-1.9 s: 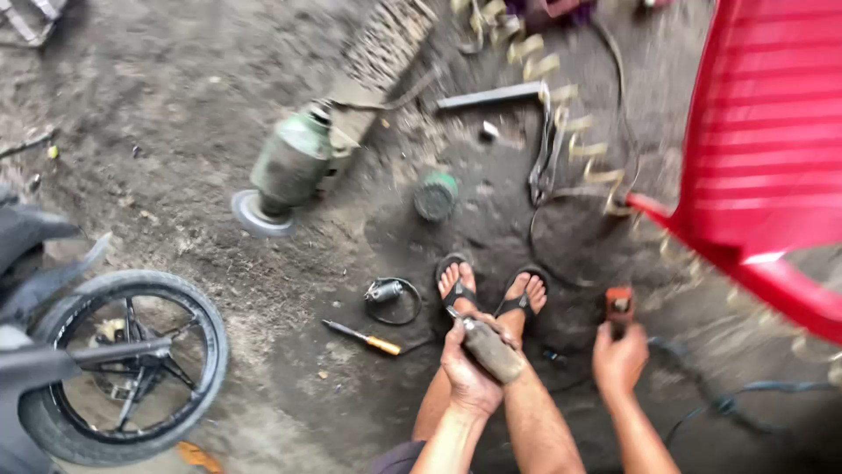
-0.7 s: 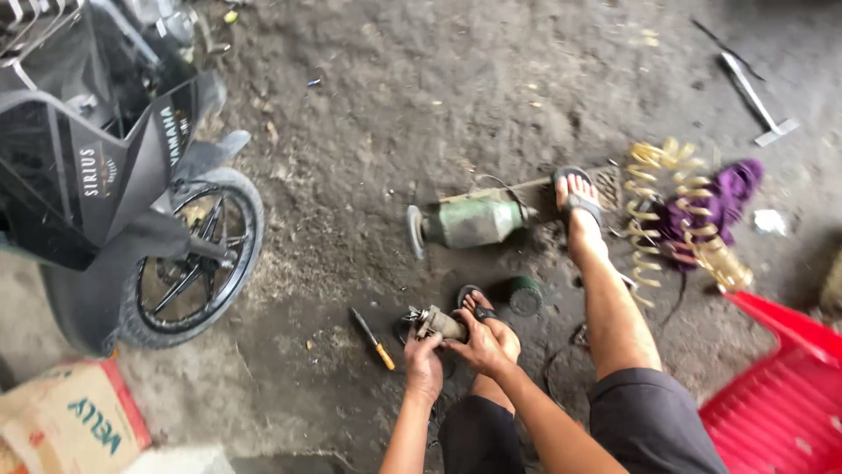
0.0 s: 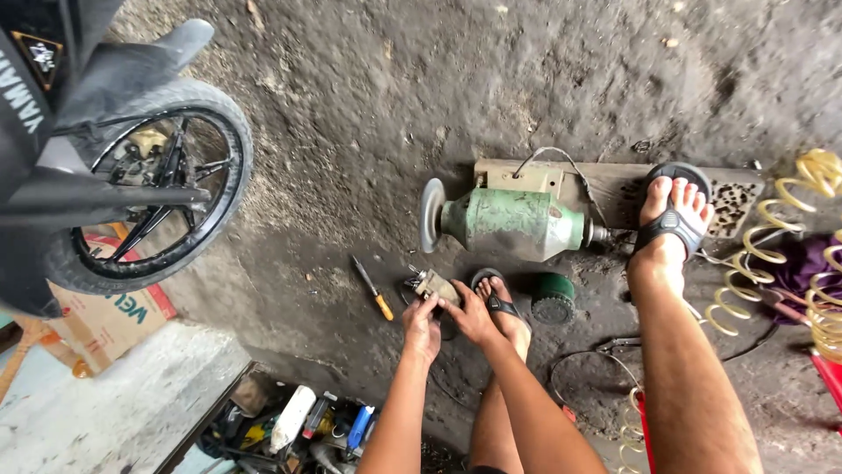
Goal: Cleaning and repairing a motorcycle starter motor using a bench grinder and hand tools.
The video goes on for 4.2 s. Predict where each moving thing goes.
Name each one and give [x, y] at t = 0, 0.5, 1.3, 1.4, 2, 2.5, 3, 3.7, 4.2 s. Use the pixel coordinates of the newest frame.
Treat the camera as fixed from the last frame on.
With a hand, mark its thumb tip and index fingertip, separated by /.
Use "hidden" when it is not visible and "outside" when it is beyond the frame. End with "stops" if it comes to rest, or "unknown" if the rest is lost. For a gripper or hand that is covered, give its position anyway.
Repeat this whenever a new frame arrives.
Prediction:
metal starter motor: [435, 288] [434, 267] [433, 274] [433, 274] [429, 272] [430, 272] [429, 270] stops
left hand: [440, 288]/[432, 288] [437, 266]/[425, 267] [439, 262]/[424, 266] [443, 262]/[427, 264] [430, 274]/[421, 268] [430, 271]/[425, 266] [427, 265]/[423, 265] [421, 258]/[418, 258] [416, 259]/[414, 258]
right hand: [440, 302]/[451, 284] [437, 278]/[443, 266] [440, 269]/[440, 279] [440, 270]/[441, 278] [431, 289]/[441, 267] [431, 290]/[446, 274] [430, 285]/[445, 274] [424, 275]/[440, 270] [420, 283]/[437, 271]

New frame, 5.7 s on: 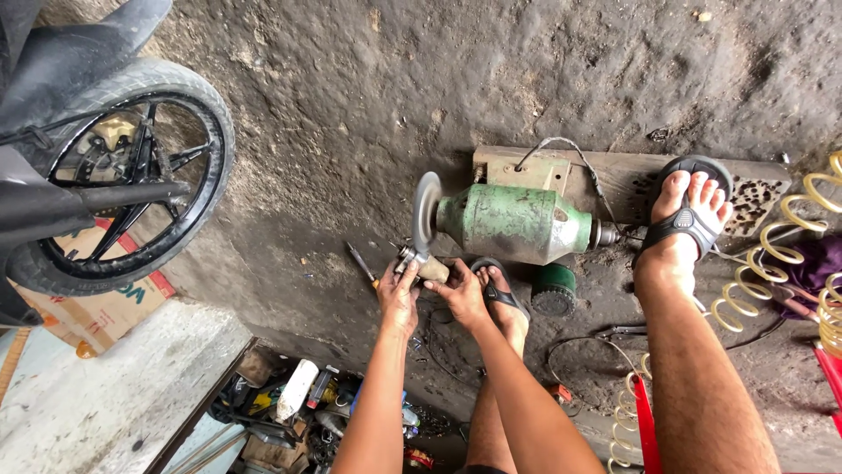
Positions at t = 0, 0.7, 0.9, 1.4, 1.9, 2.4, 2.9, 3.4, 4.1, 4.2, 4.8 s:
metal starter motor: [425, 267] [414, 258] [407, 252] [419, 260] [411, 255] [408, 256] [411, 256] [416, 254] [424, 255] [417, 254] [438, 259]
left hand: [417, 261]/[409, 254] [398, 251]/[393, 246] [393, 246]/[387, 242] [412, 251]/[402, 244] [397, 251]/[393, 251] [394, 253]/[390, 255] [396, 254]/[386, 249] [403, 252]/[393, 245] [412, 250]/[401, 241] [403, 250]/[394, 242] [422, 257]/[413, 251]
right hand: [425, 286]/[439, 264] [417, 270]/[438, 252] [413, 266]/[432, 257] [428, 276]/[446, 269] [424, 269]/[440, 262] [423, 266]/[436, 261] [421, 263]/[436, 258] [429, 263]/[445, 259] [435, 269]/[452, 266] [428, 265]/[445, 261] [444, 270]/[464, 261]

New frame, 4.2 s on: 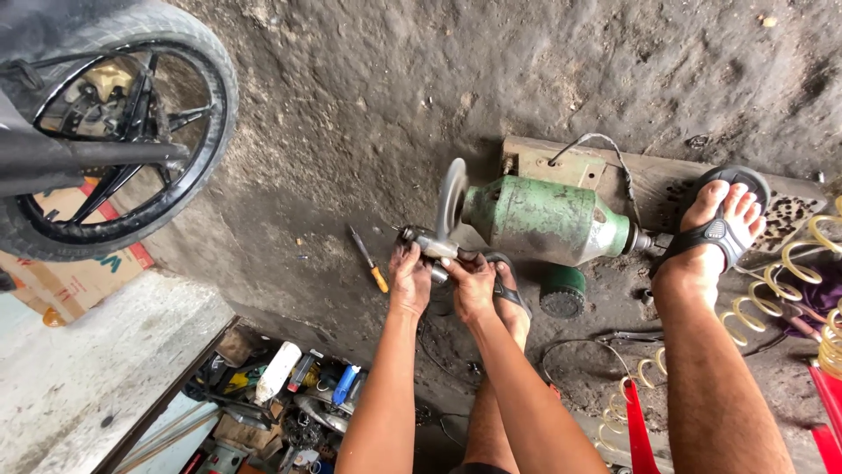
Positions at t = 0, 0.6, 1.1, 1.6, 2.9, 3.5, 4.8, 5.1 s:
metal starter motor: [433, 246] [455, 253] [458, 249] [460, 247] [462, 252] stops
left hand: [419, 241]/[409, 231] [438, 249]/[429, 242] [437, 250]/[431, 245] [438, 244]/[441, 243] [436, 239]/[435, 242] [437, 240]/[433, 243] [435, 257]/[430, 250] [437, 250]/[431, 246]
right hand: [444, 258]/[461, 255] [461, 265]/[482, 258] [463, 258]/[489, 250] [471, 251]/[497, 250] [465, 261]/[489, 258] [469, 264]/[491, 261] [463, 278]/[490, 264] [464, 273]/[491, 264]

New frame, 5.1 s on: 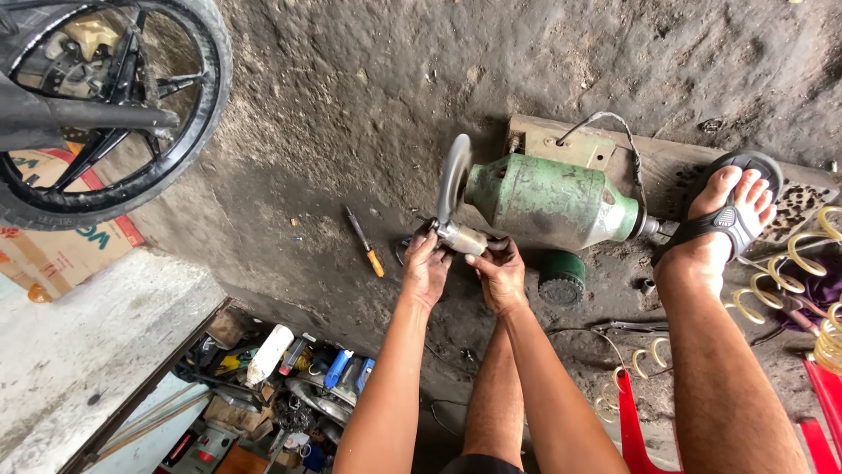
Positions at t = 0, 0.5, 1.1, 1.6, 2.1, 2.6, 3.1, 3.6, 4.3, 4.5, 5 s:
metal starter motor: [460, 238] [455, 235] [437, 230] [429, 231] [423, 231] [445, 232] [438, 231] [449, 233] [448, 231] [446, 229] [435, 229]
left hand: [436, 232]/[430, 228] [431, 222]/[425, 231] [415, 212]/[411, 225] [408, 215]/[396, 227] [402, 224]/[387, 236] [434, 227]/[414, 223] [426, 220]/[408, 228] [440, 230]/[422, 224] [436, 229]/[421, 227] [437, 223]/[419, 225] [421, 232]/[408, 230]
right hand: [463, 257]/[490, 248] [460, 245]/[487, 242] [441, 238]/[465, 230] [438, 236]/[456, 230] [435, 233]/[448, 228] [462, 241]/[476, 240] [455, 234]/[469, 235] [465, 245]/[479, 242] [467, 235]/[478, 238] [471, 230]/[478, 236] [454, 236]/[468, 234]

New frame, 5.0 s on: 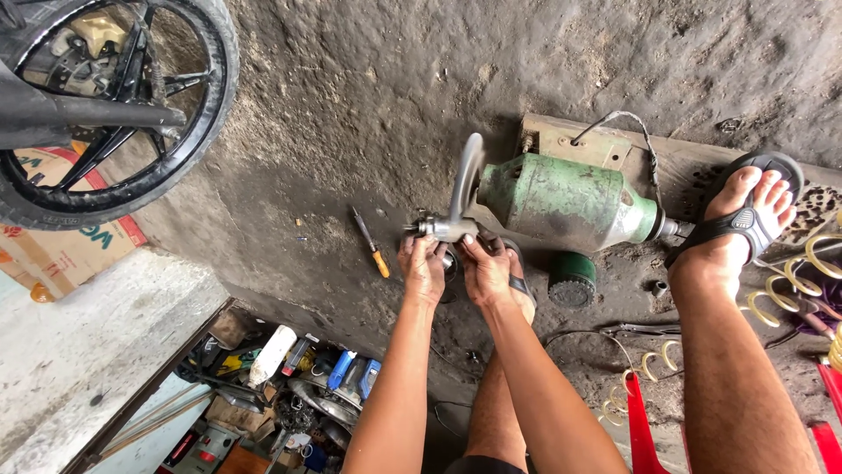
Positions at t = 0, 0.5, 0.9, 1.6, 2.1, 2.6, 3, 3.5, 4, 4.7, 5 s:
metal starter motor: [447, 229] [450, 230] [435, 227] [448, 230] [451, 231] [465, 233] [470, 239] [469, 239] [470, 241] [456, 234] [443, 228]
left hand: [433, 232]/[419, 230] [438, 234]/[422, 223] [423, 231]/[408, 226] [435, 237]/[419, 229] [445, 232]/[426, 228] [458, 236]/[441, 230] [462, 241]/[444, 228] [460, 239]/[443, 229] [461, 243]/[445, 230] [449, 231]/[432, 228] [432, 225]/[416, 226]
right hand: [467, 236]/[480, 235] [468, 238]/[481, 237] [452, 231]/[465, 231] [463, 238]/[479, 233] [470, 241]/[482, 239] [486, 238]/[498, 241] [487, 244]/[502, 244] [487, 243]/[500, 247] [489, 246]/[500, 250] [476, 234]/[489, 242] [455, 238]/[475, 237]

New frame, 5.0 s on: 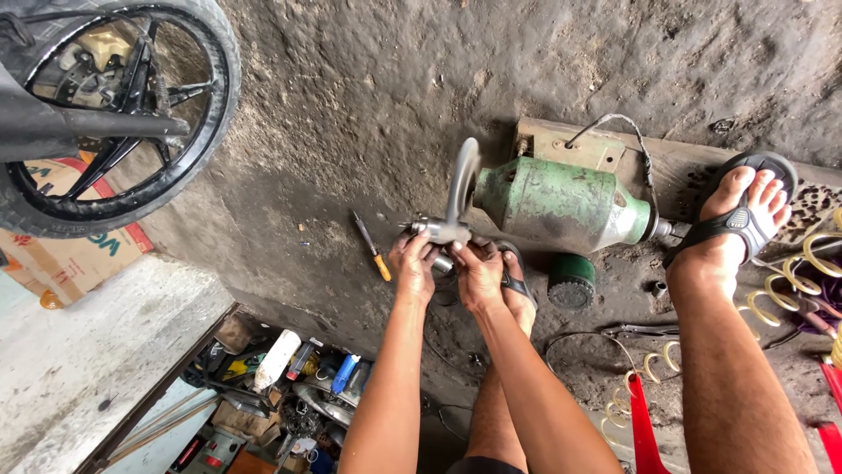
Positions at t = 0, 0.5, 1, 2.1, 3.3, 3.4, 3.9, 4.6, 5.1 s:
left hand: [431, 230]/[415, 231] [439, 220]/[422, 223] [441, 215]/[423, 216] [433, 211]/[417, 211] [434, 205]/[418, 206] [435, 205]/[424, 205] [435, 202]/[405, 202] [434, 218]/[407, 211] [438, 223]/[412, 203]
right hand: [454, 242]/[473, 240] [460, 242]/[474, 243] [458, 247]/[467, 246] [462, 247]/[467, 250] [458, 237]/[453, 240] [460, 243]/[455, 247] [459, 238]/[453, 240] [460, 244]/[456, 239] [463, 243]/[461, 243]

